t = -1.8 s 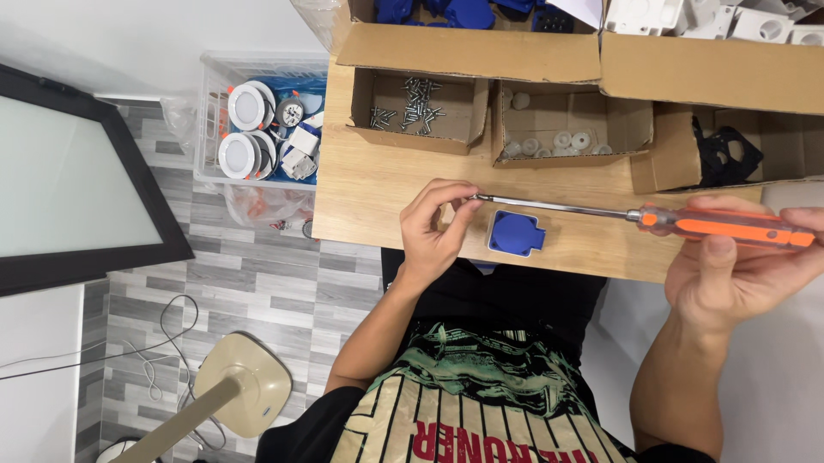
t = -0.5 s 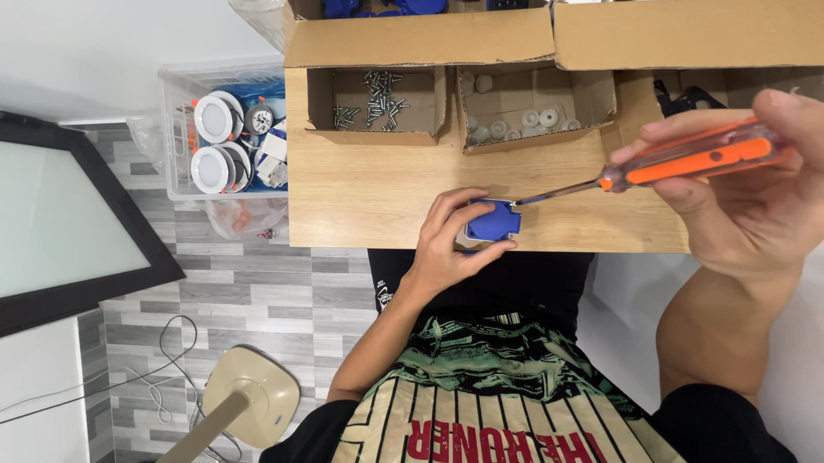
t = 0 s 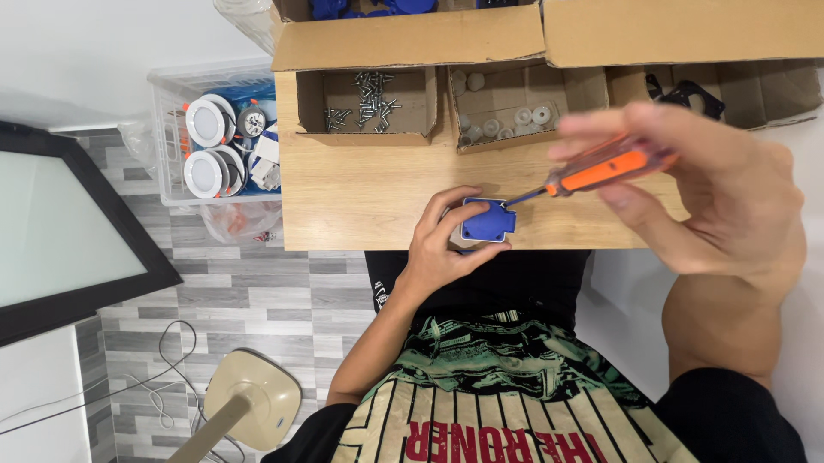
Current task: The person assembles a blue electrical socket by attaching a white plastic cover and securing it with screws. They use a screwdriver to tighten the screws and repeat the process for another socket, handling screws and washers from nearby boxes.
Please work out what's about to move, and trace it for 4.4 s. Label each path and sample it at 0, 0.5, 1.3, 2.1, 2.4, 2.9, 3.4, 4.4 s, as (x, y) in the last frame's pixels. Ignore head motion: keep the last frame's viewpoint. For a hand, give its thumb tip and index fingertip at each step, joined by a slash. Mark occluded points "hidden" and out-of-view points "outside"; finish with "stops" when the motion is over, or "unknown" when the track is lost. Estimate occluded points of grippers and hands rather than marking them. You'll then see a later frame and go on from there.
orange-handled screwdriver: (573, 179) (558, 192) (556, 191) (558, 211) (549, 214) (557, 221) (550, 214) (552, 217)
right hand: (605, 189)/(631, 113) (541, 222)/(569, 146) (572, 211)/(543, 144) (598, 217)/(553, 192) (510, 235)/(540, 182) (611, 229)/(549, 206) (508, 250)/(546, 179) (589, 235)/(535, 191)

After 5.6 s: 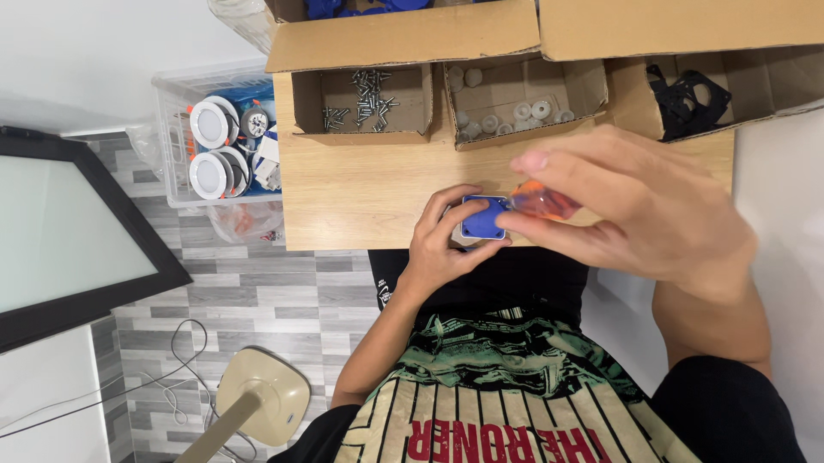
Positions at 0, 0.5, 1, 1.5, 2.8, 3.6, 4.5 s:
orange-handled screwdriver: (533, 199) (536, 213) (528, 211) (532, 210) (527, 206) (445, 85) (514, 105)
right hand: (501, 227)/(524, 165) (556, 230)/(514, 186) (487, 236)/(508, 180) (530, 238)/(528, 184) (502, 185)/(564, 166) (455, 108)/(495, 80) (538, 119)/(615, 115)

